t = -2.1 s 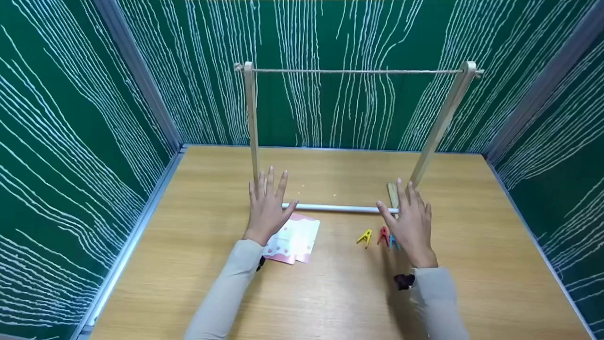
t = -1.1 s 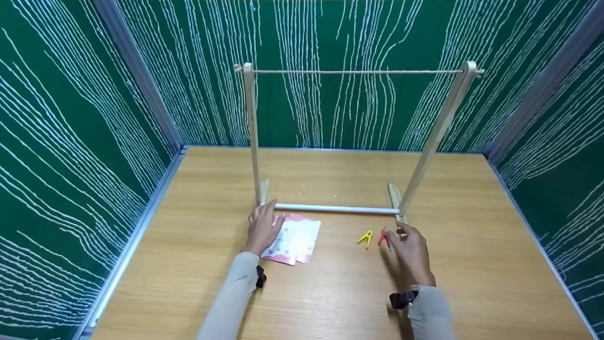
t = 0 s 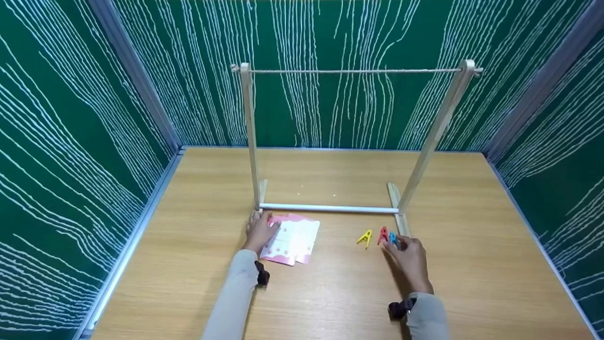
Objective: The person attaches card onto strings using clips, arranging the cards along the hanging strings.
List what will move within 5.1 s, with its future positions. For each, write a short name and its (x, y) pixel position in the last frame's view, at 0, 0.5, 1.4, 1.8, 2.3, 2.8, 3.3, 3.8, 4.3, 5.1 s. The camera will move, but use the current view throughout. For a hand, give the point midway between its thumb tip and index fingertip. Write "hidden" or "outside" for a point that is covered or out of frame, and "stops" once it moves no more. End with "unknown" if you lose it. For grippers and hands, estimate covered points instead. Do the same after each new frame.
right hand: (402, 237) (402, 240) (403, 243) (403, 243) (403, 243) (404, 244) (406, 244) (407, 244) (408, 243) (417, 232)

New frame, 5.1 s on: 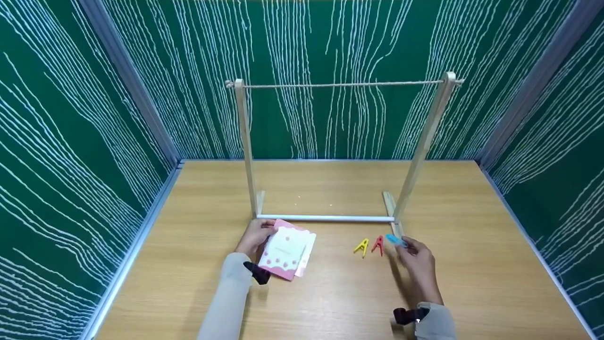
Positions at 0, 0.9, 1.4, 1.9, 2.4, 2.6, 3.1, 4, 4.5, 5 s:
pink and white card: (285, 250) (310, 226) (322, 215) (336, 203) (348, 185) (354, 177) (365, 159) (379, 132) (383, 120) (387, 116)
blue clothespin: (395, 240) (396, 226) (392, 212) (391, 195) (393, 171) (394, 164) (401, 144) (410, 106) (413, 91) (418, 82)
left hand: (289, 225) (311, 206) (322, 196) (335, 183) (348, 165) (353, 158) (362, 139) (373, 111) (377, 100) (379, 95)
right hand: (412, 239) (415, 218) (408, 206) (410, 188) (413, 165) (416, 158) (423, 137) (437, 100) (439, 86) (443, 74)

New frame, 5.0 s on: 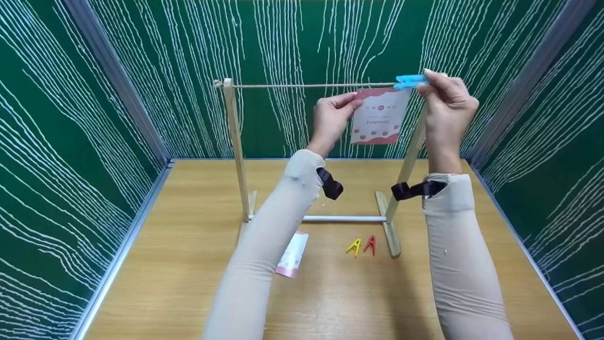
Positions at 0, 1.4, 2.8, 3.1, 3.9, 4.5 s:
blue clothespin: (411, 82) (398, 85) (393, 89) (393, 89) (396, 84) (399, 79)
left hand: (372, 95) (375, 95) (376, 100) (376, 100) (366, 107) (345, 129)
right hand: (435, 74) (418, 69) (410, 75) (409, 76) (411, 73) (420, 82)

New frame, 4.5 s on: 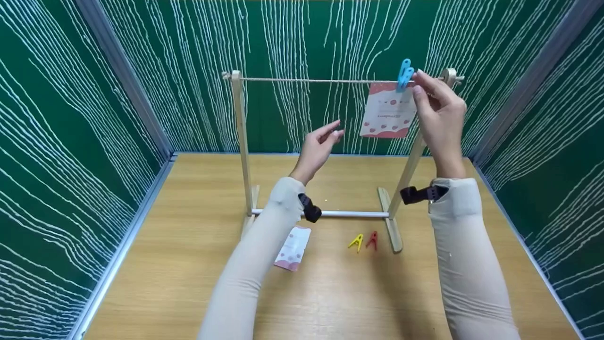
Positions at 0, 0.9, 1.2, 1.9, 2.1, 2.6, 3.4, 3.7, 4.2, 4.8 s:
left hand: (351, 124) (317, 170) (310, 181) (299, 205) (297, 208) (292, 216) (291, 221) (291, 223) (293, 225) (296, 226)
right hand: (428, 78) (411, 138) (407, 154) (405, 184) (404, 189) (396, 206) (389, 230) (387, 233) (385, 235) (382, 236)

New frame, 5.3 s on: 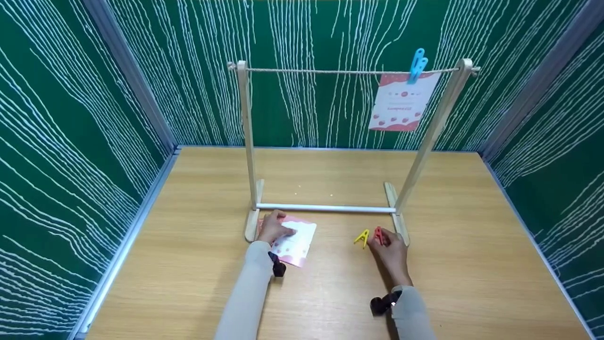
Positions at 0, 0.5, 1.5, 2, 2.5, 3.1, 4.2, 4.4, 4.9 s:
pink and white card: (293, 242) (293, 242) (292, 242) (292, 241) (293, 241) (292, 240) (307, 217) (312, 206) (324, 181)
red clothespin: (379, 236) (378, 236) (378, 235) (378, 234) (378, 234) (376, 234) (378, 219) (374, 211) (368, 188)
left hand: (302, 223) (302, 223) (301, 223) (301, 224) (302, 224) (300, 219) (310, 196) (313, 187) (323, 163)
right hand: (389, 232) (388, 234) (388, 234) (388, 234) (389, 236) (392, 232) (392, 210) (389, 202) (383, 180)

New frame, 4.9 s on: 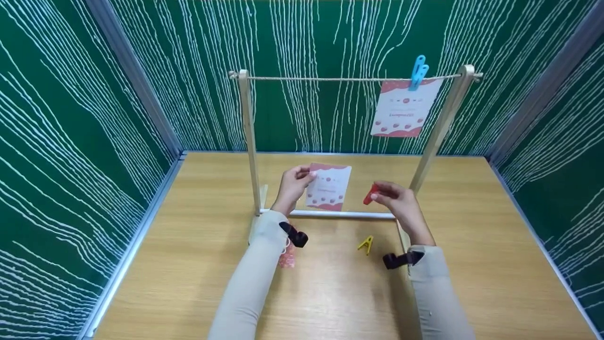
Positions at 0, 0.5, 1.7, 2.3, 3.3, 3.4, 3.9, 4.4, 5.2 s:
pink and white card: (327, 187) (337, 166) (350, 128) (353, 115) (356, 110) (356, 109) (356, 109) (357, 111) (356, 114)
red clothespin: (371, 195) (372, 160) (376, 104) (380, 86) (381, 73) (380, 74) (372, 76) (367, 81) (366, 84)
left hand: (327, 169) (336, 149) (349, 110) (351, 98) (353, 90) (353, 90) (355, 89) (355, 91) (355, 95)
right hand: (387, 186) (389, 153) (395, 97) (402, 78) (403, 62) (401, 61) (393, 61) (385, 62) (382, 69)

